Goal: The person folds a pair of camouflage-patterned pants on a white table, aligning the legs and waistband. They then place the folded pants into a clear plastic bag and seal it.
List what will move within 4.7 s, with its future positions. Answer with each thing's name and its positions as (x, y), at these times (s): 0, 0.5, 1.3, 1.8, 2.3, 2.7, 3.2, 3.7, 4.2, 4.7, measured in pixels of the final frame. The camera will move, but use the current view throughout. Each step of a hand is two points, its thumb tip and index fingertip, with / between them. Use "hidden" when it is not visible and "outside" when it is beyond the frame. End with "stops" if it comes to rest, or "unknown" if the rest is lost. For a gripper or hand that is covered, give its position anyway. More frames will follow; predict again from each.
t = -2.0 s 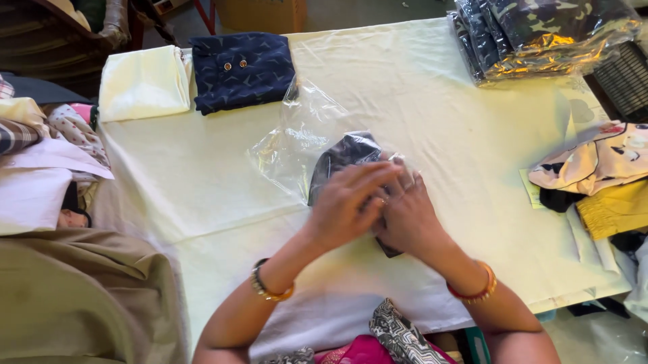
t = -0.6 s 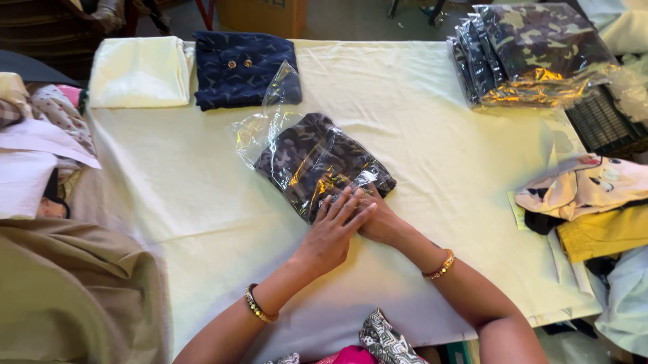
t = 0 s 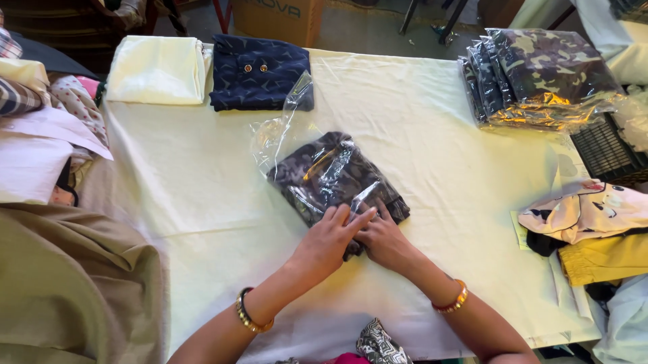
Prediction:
folded camouflage pants: (337, 189) (320, 161) (320, 194) (316, 197) (324, 199) (323, 199) (323, 202) (315, 188) (313, 187) (319, 189)
clear plastic bag: (316, 162) (323, 163) (326, 197) (323, 199) (330, 200) (328, 200) (328, 202) (322, 193) (319, 191) (329, 192)
left hand: (335, 253)/(371, 211) (360, 247)/(396, 213) (305, 208)/(319, 198) (276, 193)/(281, 184) (278, 194)/(281, 183) (278, 195)/(282, 184) (276, 194)/(273, 177) (278, 195)/(274, 178) (316, 202)/(309, 176) (338, 180)/(327, 146)
right hand: (369, 240)/(347, 231) (334, 219)/(317, 200) (342, 206)/(329, 189) (319, 188)/(319, 170) (314, 192)/(318, 166) (313, 196)/(308, 167) (307, 202)/(306, 172) (301, 195)/(298, 161) (311, 222)/(306, 202) (418, 227)/(404, 218)

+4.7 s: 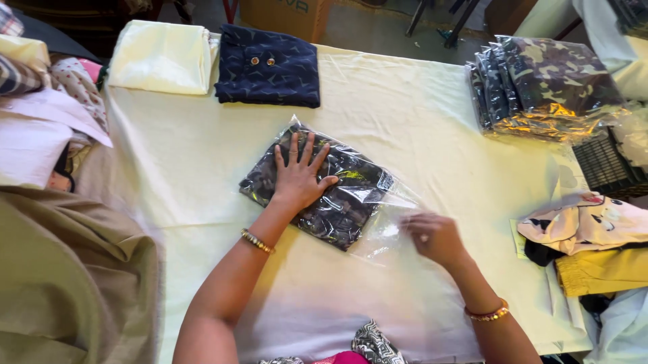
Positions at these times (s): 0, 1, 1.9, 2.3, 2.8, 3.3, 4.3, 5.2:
folded camouflage pants: (319, 187) (330, 179) (332, 177) (331, 178) (330, 164) (327, 155) (324, 172) (325, 168)
clear plastic bag: (329, 191) (333, 188) (333, 186) (332, 189) (331, 172) (328, 163) (324, 173) (325, 168)
left hand: (338, 179)/(329, 144) (349, 181)/(349, 145) (296, 251)/(302, 247) (295, 265)/(315, 241) (296, 225)/(299, 223) (296, 201)/(294, 201) (313, 244)/(322, 234) (293, 213)/(300, 192)
right hand: (416, 229)/(402, 220) (363, 203)/(363, 169) (395, 232)/(396, 231) (392, 239)/(389, 229) (391, 219)/(389, 221) (381, 206)/(386, 205) (372, 212)/(390, 194) (351, 233)/(362, 202)

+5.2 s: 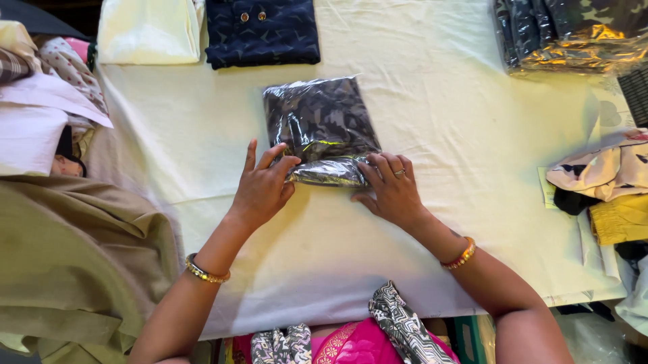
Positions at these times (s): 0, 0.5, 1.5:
folded camouflage pants: (320, 131) (338, 135) (357, 166)
clear plastic bag: (320, 131) (338, 135) (357, 166)
left hand: (289, 181)/(296, 159) outside (331, 200)/(313, 175)
right hand: (352, 198)/(362, 166) (420, 120)/(413, 111) (415, 170)/(422, 150)

